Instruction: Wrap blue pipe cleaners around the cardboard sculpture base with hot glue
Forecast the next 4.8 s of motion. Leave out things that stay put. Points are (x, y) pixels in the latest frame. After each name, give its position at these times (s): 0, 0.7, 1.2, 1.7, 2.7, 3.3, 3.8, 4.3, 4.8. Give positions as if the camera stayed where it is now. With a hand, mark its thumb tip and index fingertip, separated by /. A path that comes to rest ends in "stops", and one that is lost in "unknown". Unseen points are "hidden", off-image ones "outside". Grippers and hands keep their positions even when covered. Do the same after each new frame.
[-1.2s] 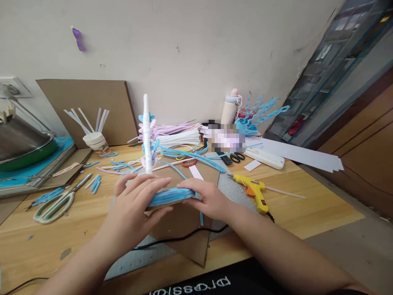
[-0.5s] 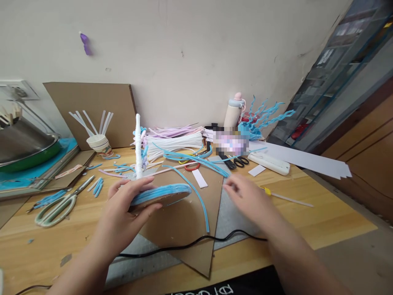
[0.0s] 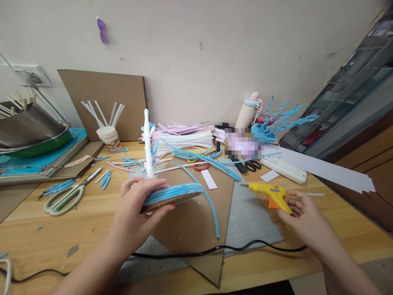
yellow hot glue gun: (279, 211) (240, 223) (218, 223) (220, 219) (238, 215) (257, 196) (259, 201) stops
long blue pipe cleaner: (206, 194) (206, 194) (206, 194) (206, 194) (206, 194) (206, 194) (206, 196) (297, 103) (155, 281)
left hand: (168, 201)/(164, 184) (173, 206)/(171, 193) (175, 208)/(173, 196) (175, 208)/(172, 194) (173, 204)/(171, 192) (171, 202)/(167, 189) stops

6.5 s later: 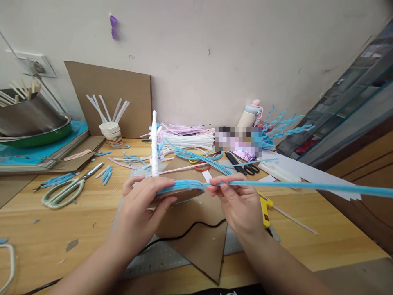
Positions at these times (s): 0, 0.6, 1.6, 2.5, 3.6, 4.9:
sculpture with round cardboard base and white stem: (175, 189) (176, 191) (172, 193) (173, 190) (181, 193) (181, 194)
long blue pipe cleaner: (295, 185) (244, 234) hidden (132, 233) (159, 213) (163, 219)
left hand: (169, 194)/(172, 186) (173, 198)/(177, 189) (172, 198)/(176, 189) (167, 194)/(166, 190) (174, 199)/(171, 195) (170, 206)/(176, 207)
right hand: (223, 182)/(225, 180) (212, 209)/(211, 208) (203, 193)/(196, 200) (201, 175)/(195, 173) (196, 192)/(190, 185) (197, 194)/(192, 186)

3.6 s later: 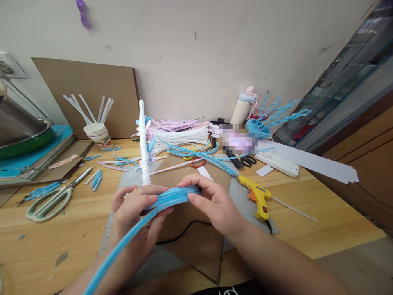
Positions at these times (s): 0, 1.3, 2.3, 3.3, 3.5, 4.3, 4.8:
long blue pipe cleaner: (132, 233) (138, 239) (138, 236) (135, 234) (135, 234) (140, 243) (141, 244)
left hand: (164, 203)/(157, 203) (159, 213)/(163, 215) (158, 212)/(159, 215) (159, 210)/(158, 215) (159, 210)/(158, 215) (161, 214)/(163, 220) (164, 215)/(164, 223)
right hand: (187, 195)/(180, 187) (188, 196)/(182, 188) (194, 193)/(184, 188) (190, 195)/(183, 190) (190, 193)/(182, 189) (181, 206)/(178, 199) (177, 208)/(179, 201)

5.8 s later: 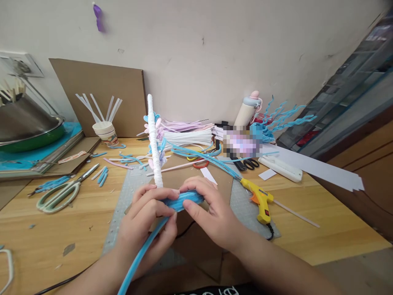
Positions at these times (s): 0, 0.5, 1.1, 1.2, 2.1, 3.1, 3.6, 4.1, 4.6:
sculpture with round cardboard base and white stem: (177, 201) (176, 202) (177, 195) (179, 197) (184, 207) (180, 212) stops
long blue pipe cleaner: (151, 238) (149, 241) (148, 242) (147, 246) (80, 229) (100, 203) (116, 187) (96, 214) (190, 150)
left hand: (169, 213)/(171, 218) (170, 212)/(172, 220) (171, 203)/(169, 191) (170, 203)/(169, 194) (197, 225)/(176, 186) (181, 217)/(166, 186) (182, 215)/(168, 186) (189, 218)/(172, 189) (195, 217)/(176, 189)
right hand: (184, 202)/(180, 197) (185, 202)/(182, 196) (193, 196)/(188, 188) (193, 202)/(187, 192) (188, 222)/(187, 204) (186, 217)/(185, 207) (187, 223)/(184, 207) (187, 213)/(187, 209) (190, 216)/(191, 217)

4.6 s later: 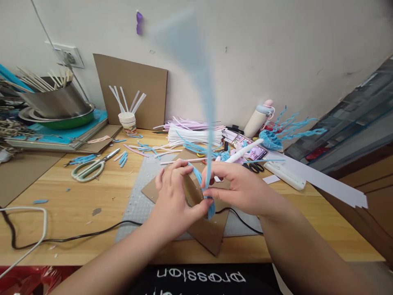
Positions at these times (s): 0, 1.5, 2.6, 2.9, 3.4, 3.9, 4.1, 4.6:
yellow hot glue gun: (263, 196) (263, 196) (263, 196) (262, 195) (262, 199) (294, 197) (323, 195) (244, 191)
long blue pipe cleaner: (210, 139) (159, 156) (236, 246) (224, 238) stops
right hand: (205, 190)/(206, 190) (204, 184)/(206, 186) (224, 224)/(215, 228) (270, 201)/(268, 203) (269, 208)/(271, 214) unknown

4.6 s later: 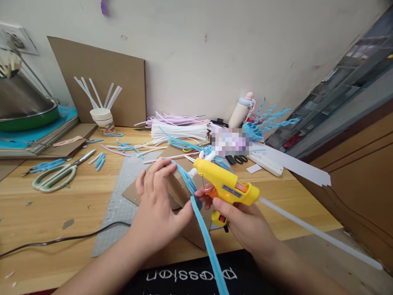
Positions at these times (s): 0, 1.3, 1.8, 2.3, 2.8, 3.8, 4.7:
yellow hot glue gun: (227, 184) (243, 201) (243, 199) (240, 192) (236, 186) (229, 180) (244, 191)
long blue pipe cleaner: (206, 236) (209, 238) (211, 239) (212, 239) (215, 240) (220, 240) (208, 236)
left hand: (189, 196)/(178, 168) (191, 200)/(177, 169) (190, 200)/(178, 169) (190, 201)/(174, 165) (191, 204)/(172, 164) (191, 207)/(176, 166) (189, 200)/(169, 161)
right hand: (212, 199)/(205, 192) (233, 212)/(233, 217) (231, 209)/(239, 215) (227, 203)/(234, 211) (222, 195)/(217, 196) (214, 188)/(223, 193) (240, 187)/(253, 202)

